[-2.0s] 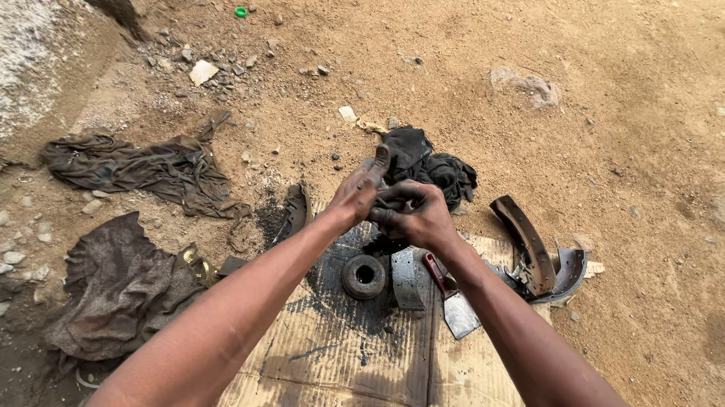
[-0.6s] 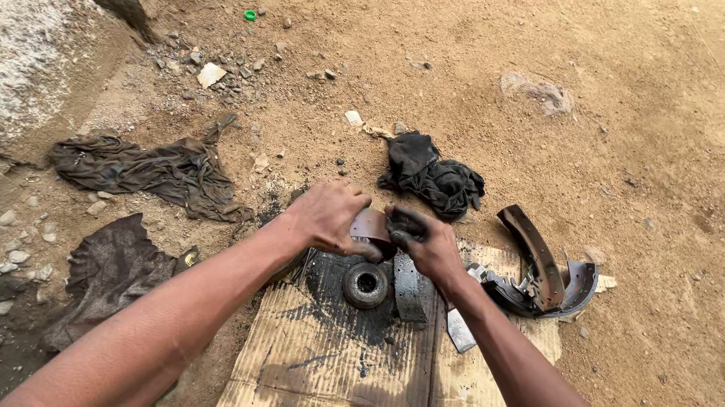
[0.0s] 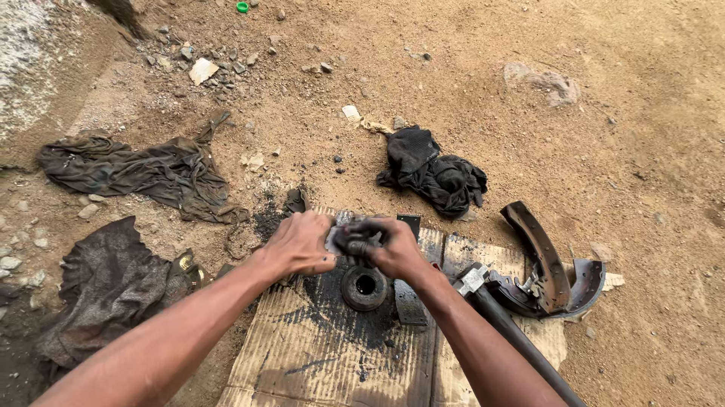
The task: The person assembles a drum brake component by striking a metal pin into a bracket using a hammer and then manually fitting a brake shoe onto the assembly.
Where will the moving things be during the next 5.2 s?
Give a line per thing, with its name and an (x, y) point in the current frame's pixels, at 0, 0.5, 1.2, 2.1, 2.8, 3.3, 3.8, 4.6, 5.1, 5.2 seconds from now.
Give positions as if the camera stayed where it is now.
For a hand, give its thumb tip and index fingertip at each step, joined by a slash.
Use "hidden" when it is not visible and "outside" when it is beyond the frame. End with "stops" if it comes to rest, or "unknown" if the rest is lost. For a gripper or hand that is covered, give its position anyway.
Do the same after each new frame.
reddish-brown brake shoe with lever: (335, 239) (326, 230) (334, 227) (347, 188) (350, 210) (341, 199) (345, 215) (348, 208) (347, 206) (347, 218)
small dark wiping rag: (356, 237) (346, 215) (360, 221) (432, 203) (395, 197) (392, 195) (420, 218) (409, 218) (400, 209) (379, 202)
left hand: (328, 248)/(319, 239) (329, 238)/(322, 225) (332, 240)/(330, 230) (308, 223)/(307, 200) (325, 243)/(318, 219) (315, 232)/(308, 210) (309, 246)/(300, 217) (317, 244)/(308, 208) (314, 243)/(310, 212) (320, 244)/(319, 212)
right hand: (357, 251)/(352, 230) (338, 222)/(337, 212) (364, 213)/(360, 211) (420, 201)/(414, 203) (392, 192)/(383, 188) (398, 198)/(388, 182) (419, 225)/(402, 207) (405, 219)/(401, 213) (405, 198)/(396, 193) (374, 200)/(370, 191)

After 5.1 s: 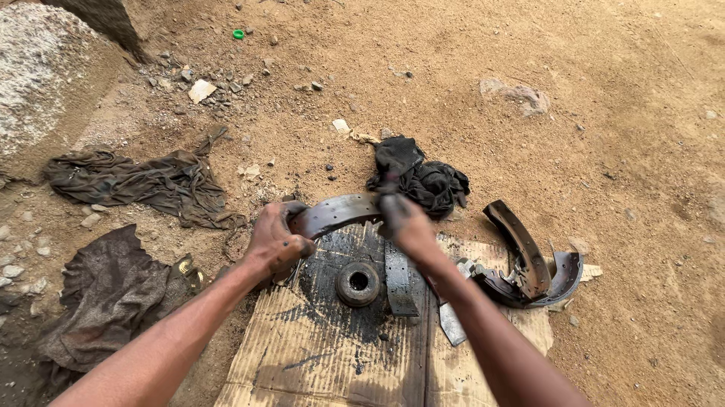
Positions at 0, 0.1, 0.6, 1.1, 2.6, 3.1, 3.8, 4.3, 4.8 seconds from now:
reddish-brown brake shoe with lever: (339, 209) (339, 219) (356, 228) (339, 226) (344, 212) (331, 207) (353, 235) (325, 186) (309, 191)
small dark wiping rag: (389, 208) (368, 202) (387, 212) (352, 221) (357, 208) (401, 176) (358, 195) (351, 249) (346, 252)
left hand: (309, 245)/(304, 217) (315, 245)/(313, 216) (327, 250)/(328, 230) (343, 237)/(336, 229) (340, 228)/(339, 217) (332, 200)/(347, 204) (347, 210)/(365, 220) (317, 188)/(334, 200) (290, 177)/(317, 186)
right hand: (392, 197)/(384, 195) (363, 199)/(360, 194) (372, 212)/(369, 215) (354, 222)/(350, 210) (358, 199)/(359, 197) (397, 178)/(393, 166) (347, 194)/(347, 185) (368, 259)/(357, 250) (364, 261)/(340, 256)

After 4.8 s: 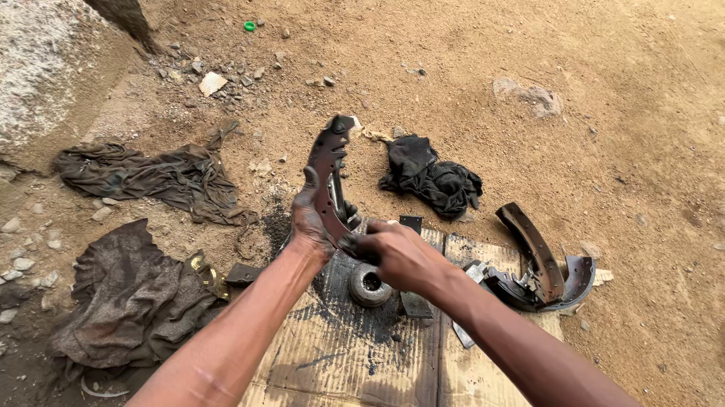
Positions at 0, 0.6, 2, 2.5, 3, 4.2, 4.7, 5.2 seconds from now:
reddish-brown brake shoe with lever: (323, 183) (349, 188) (339, 177) (344, 183) (381, 215) (372, 256) (363, 245) (362, 246)
small dark wiping rag: (358, 245) (360, 227) (372, 243) (396, 207) (373, 262) (384, 232) (415, 203) (394, 208)
left hand: (304, 168)/(330, 179) (337, 183)/(359, 204) (328, 152)/(348, 173) (333, 152)/(349, 174) (367, 205)/(368, 222) (376, 223)/(379, 238) (381, 206)/(384, 226) (370, 206)/(385, 214)
right hand: (375, 256)/(352, 250) (355, 225)/(346, 218) (388, 252)/(365, 242) (399, 224)/(379, 208) (368, 272)/(361, 257) (383, 246)/(384, 224) (431, 205)/(419, 200) (389, 203)/(400, 202)

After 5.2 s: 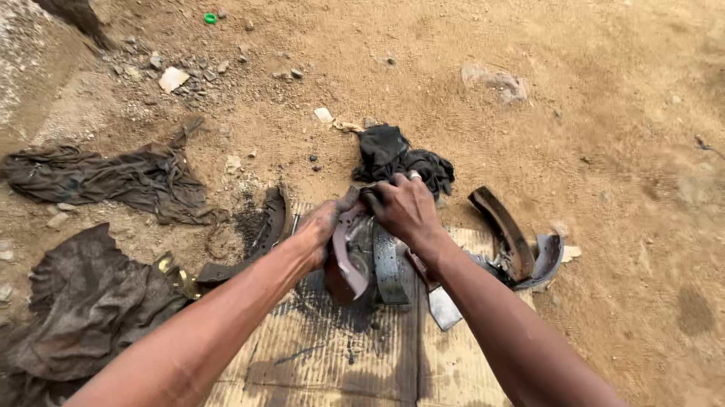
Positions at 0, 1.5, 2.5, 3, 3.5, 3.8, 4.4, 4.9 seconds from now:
reddish-brown brake shoe with lever: (341, 237) (334, 209) (334, 226) (315, 231) (331, 242) (337, 239) (339, 245) (325, 232)
small dark wiping rag: (372, 198) (426, 192) (405, 195) (430, 188) (352, 219) (376, 203) (367, 209) (423, 191)
left hand: (347, 196)/(362, 205) (351, 182)/(350, 207) (352, 206)/(347, 219) (332, 207)/(351, 217) (342, 197)/(349, 218) (349, 207)/(360, 221) (350, 214)/(352, 223) (341, 206)/(362, 211)
right hand: (366, 192)/(377, 191) (438, 199)/(427, 186) (394, 201)/(394, 181) (420, 191)/(431, 182) (351, 213)/(345, 209) (369, 204)/(365, 203) (361, 210)/(358, 206) (417, 201)/(411, 186)

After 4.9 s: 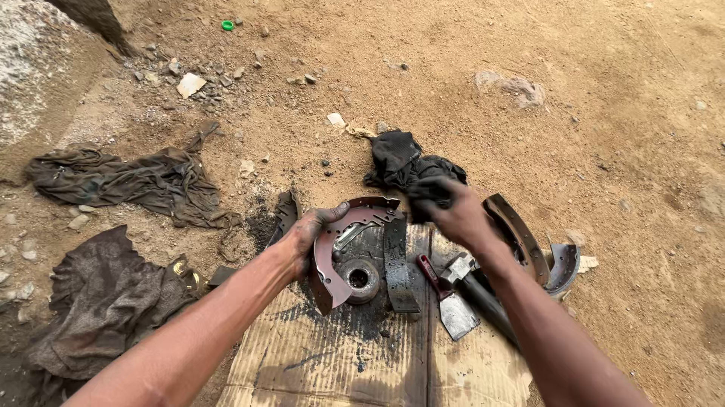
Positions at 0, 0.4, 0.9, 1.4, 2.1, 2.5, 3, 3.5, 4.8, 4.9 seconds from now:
reddish-brown brake shoe with lever: (328, 237) (331, 238) (338, 241) (335, 221) (328, 228) (340, 226) (334, 214) (327, 211) (323, 187) (326, 187)
small dark wiping rag: (427, 197) (396, 208) (375, 210) (464, 193) (350, 233) (357, 223) (343, 257) (332, 266) (345, 261) (351, 254)
left hand: (345, 212)/(365, 216) (353, 213)/(366, 224) (352, 216)/(368, 225) (327, 213)/(351, 233) (321, 217)/(338, 229) (335, 225)/(343, 245) (322, 198)/(350, 214) (327, 201)/(348, 216) (316, 180)/(336, 186) (319, 181)/(340, 190)
right hand: (421, 207)/(415, 192) (412, 205)/(397, 199) (390, 203)/(371, 198) (453, 193)/(455, 177) (353, 241)/(344, 231) (360, 225)/(356, 210) (350, 270)/(339, 265) (342, 269)/(320, 264) (349, 267)/(336, 270) (358, 254)/(343, 257)

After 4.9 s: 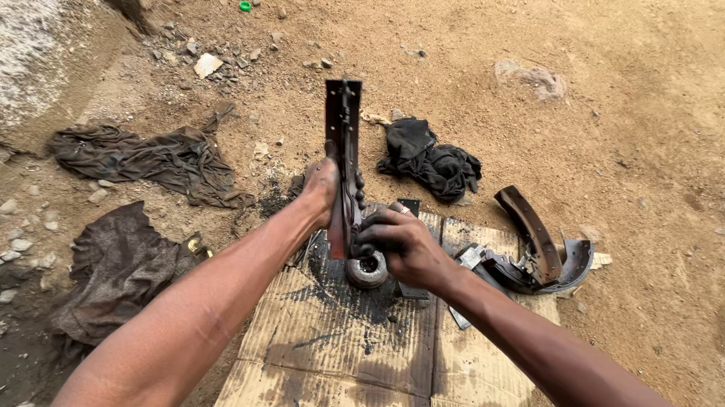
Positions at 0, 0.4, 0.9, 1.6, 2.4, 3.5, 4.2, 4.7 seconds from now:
reddish-brown brake shoe with lever: (344, 172) (342, 175) (355, 190) (371, 213) (373, 211) (370, 235) (378, 241) (382, 230)
small dark wiping rag: (368, 239) (367, 248) (364, 249) (381, 235) (396, 223) (407, 196) (411, 199) (416, 172)
left hand: (337, 165)/(358, 175) (334, 170)/(351, 174) (350, 176)/(368, 187) (374, 207)/(383, 229) (375, 206)/(387, 229) (372, 218)/(381, 233) (388, 241)/(384, 252) (397, 220)/(399, 231)
right hand: (375, 239)/(360, 241) (381, 253)/(366, 253) (394, 246)/(369, 249) (391, 245)/(377, 234) (407, 221)/(384, 224) (430, 201)/(405, 199) (406, 205)/(406, 199) (415, 172)/(413, 164)

